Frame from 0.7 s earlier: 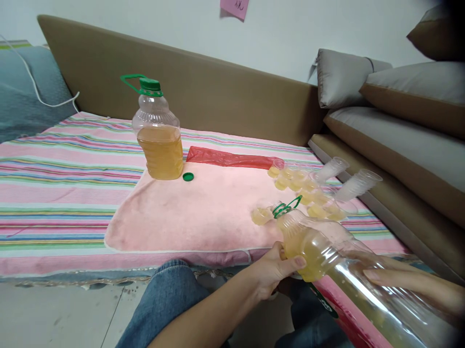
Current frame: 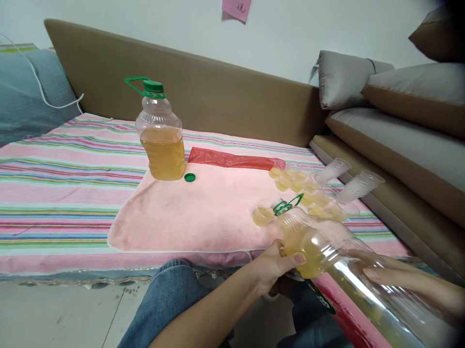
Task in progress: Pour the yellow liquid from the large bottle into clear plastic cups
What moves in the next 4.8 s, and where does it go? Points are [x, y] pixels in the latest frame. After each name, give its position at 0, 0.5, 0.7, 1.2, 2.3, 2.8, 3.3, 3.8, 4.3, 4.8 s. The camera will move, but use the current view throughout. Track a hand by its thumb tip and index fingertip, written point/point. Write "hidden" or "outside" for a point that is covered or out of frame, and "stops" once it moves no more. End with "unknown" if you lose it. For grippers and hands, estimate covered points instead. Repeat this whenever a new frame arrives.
large uncapped plastic bottle with pink label: [353, 279] [340, 270] [330, 265] [292, 241] [157, 177] [153, 167] stops
left hand: [305, 260]/[304, 242] [306, 253]/[295, 225] [300, 257]/[277, 215] [196, 201]/[205, 200] [110, 229]/[110, 225] [111, 228]/[117, 234] [118, 220]/[112, 233] [172, 248]/[151, 260] [263, 225]/[251, 193] [269, 216]/[250, 188]
right hand: [359, 265]/[337, 254] [353, 261]/[329, 241] [348, 266]/[321, 233] [293, 253]/[289, 209] [153, 192]/[171, 165] [167, 195]/[187, 166] [279, 201]/[285, 173] [283, 214]/[281, 200] [278, 219]/[274, 208] [276, 218]/[274, 207]

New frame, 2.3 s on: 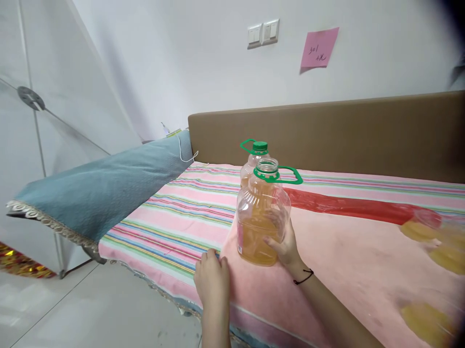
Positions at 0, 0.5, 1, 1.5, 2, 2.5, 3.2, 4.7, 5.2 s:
large uncapped plastic bottle with pink label: [262, 218] [263, 208] stops
clear plastic cup: [429, 319] [429, 319] [429, 319] [429, 319] [429, 319] [429, 299] outside outside outside
left hand: [219, 260]/[217, 254] [221, 260]/[224, 267] [225, 253]/[222, 266] [289, 316]/[264, 320] [461, 342]/[399, 261] outside/[397, 253] outside/[464, 236] outside outside/[440, 245]
right hand: [262, 235]/[273, 206] [282, 244]/[292, 209] outside outside outside outside outside outside outside

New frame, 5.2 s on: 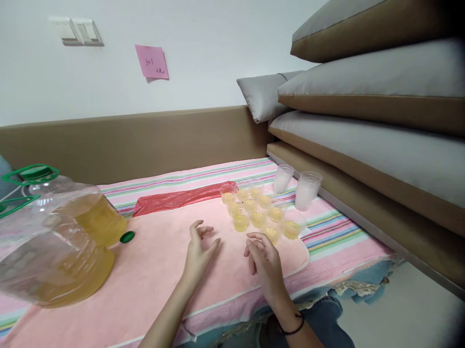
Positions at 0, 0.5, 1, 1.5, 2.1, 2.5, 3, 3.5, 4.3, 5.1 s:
clear plastic cup: [310, 182] [310, 182] [310, 182] [306, 179] [310, 182] [312, 179] [310, 180] [308, 185] [310, 185] [241, 201]
left hand: [219, 238]/[204, 223] [180, 256]/[172, 240] [160, 251]/[165, 254] [162, 251]/[166, 250] [158, 250]/[160, 248] [160, 250]/[161, 249] [161, 251]/[161, 249] [160, 250]/[161, 249] [160, 250]/[161, 250] [155, 254]/[156, 259]
right hand: [247, 240]/[247, 239] [270, 241]/[268, 244] [312, 183]/[325, 172] [300, 179]/[314, 166] [304, 180]/[320, 167] [304, 176]/[323, 160] [305, 175]/[328, 155] [304, 181]/[329, 160] [305, 181]/[331, 159] [237, 204]/[248, 161]

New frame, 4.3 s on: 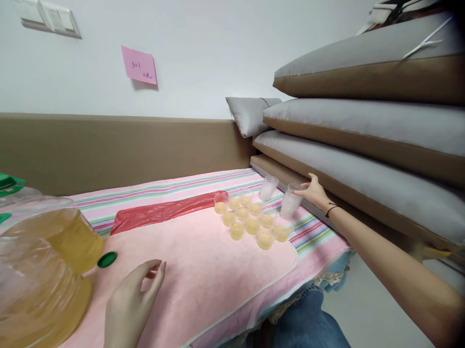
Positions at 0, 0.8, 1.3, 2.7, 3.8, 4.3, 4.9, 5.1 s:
clear plastic cup: [294, 194] [246, 211] [196, 286] [178, 305] [199, 291] [200, 288] [199, 285] [203, 285]
left hand: [164, 268]/[160, 268] [160, 273]/[158, 279] [110, 308]/[118, 317] outside/[83, 337] outside/[87, 334] [74, 347]/[88, 334] outside/[86, 335] outside/[85, 336]
right hand: [291, 191]/[308, 173] [246, 213]/[252, 173] [195, 298]/[198, 241] [179, 318]/[177, 262] [196, 300]/[204, 251] [196, 301]/[204, 253] [195, 299]/[201, 252] [200, 297]/[206, 249]

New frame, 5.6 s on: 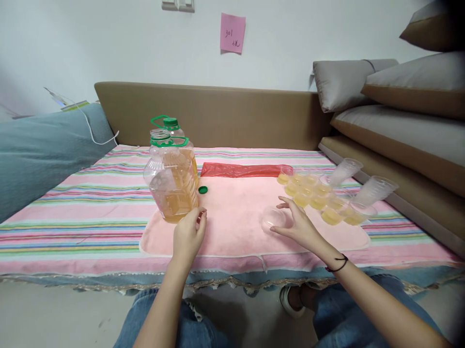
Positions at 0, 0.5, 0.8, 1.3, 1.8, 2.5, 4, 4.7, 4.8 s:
large uncapped plastic bottle with pink label: [170, 181] [170, 181] [170, 181] [170, 181] [164, 187] [237, 178] [348, 293] [345, 290] [345, 290]
left hand: [205, 215]/[207, 213] [200, 213]/[203, 210] [171, 210]/[170, 205] [132, 215]/[143, 215] [117, 221]/[135, 220] [171, 204]/[176, 205] [327, 281]/[305, 251] [318, 274]/[306, 255] [317, 274]/[305, 256]
right hand: [271, 225]/[278, 200] [270, 222]/[273, 200] [242, 204]/[242, 217] [184, 206]/[191, 181] [167, 202]/[182, 178] [239, 200]/[243, 171] [365, 304]/[338, 274] [365, 293]/[335, 272] [364, 292]/[337, 272]

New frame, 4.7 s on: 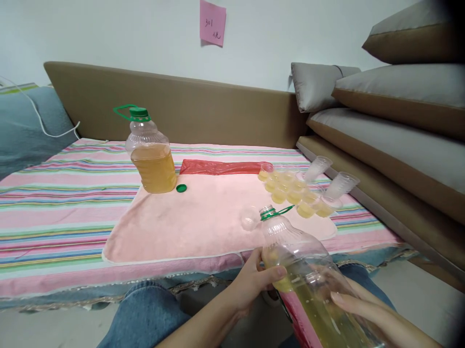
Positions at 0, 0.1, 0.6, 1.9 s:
left hand: [289, 270]/[280, 252] [288, 270]/[279, 252] [285, 266]/[280, 249] [284, 261]/[283, 245]

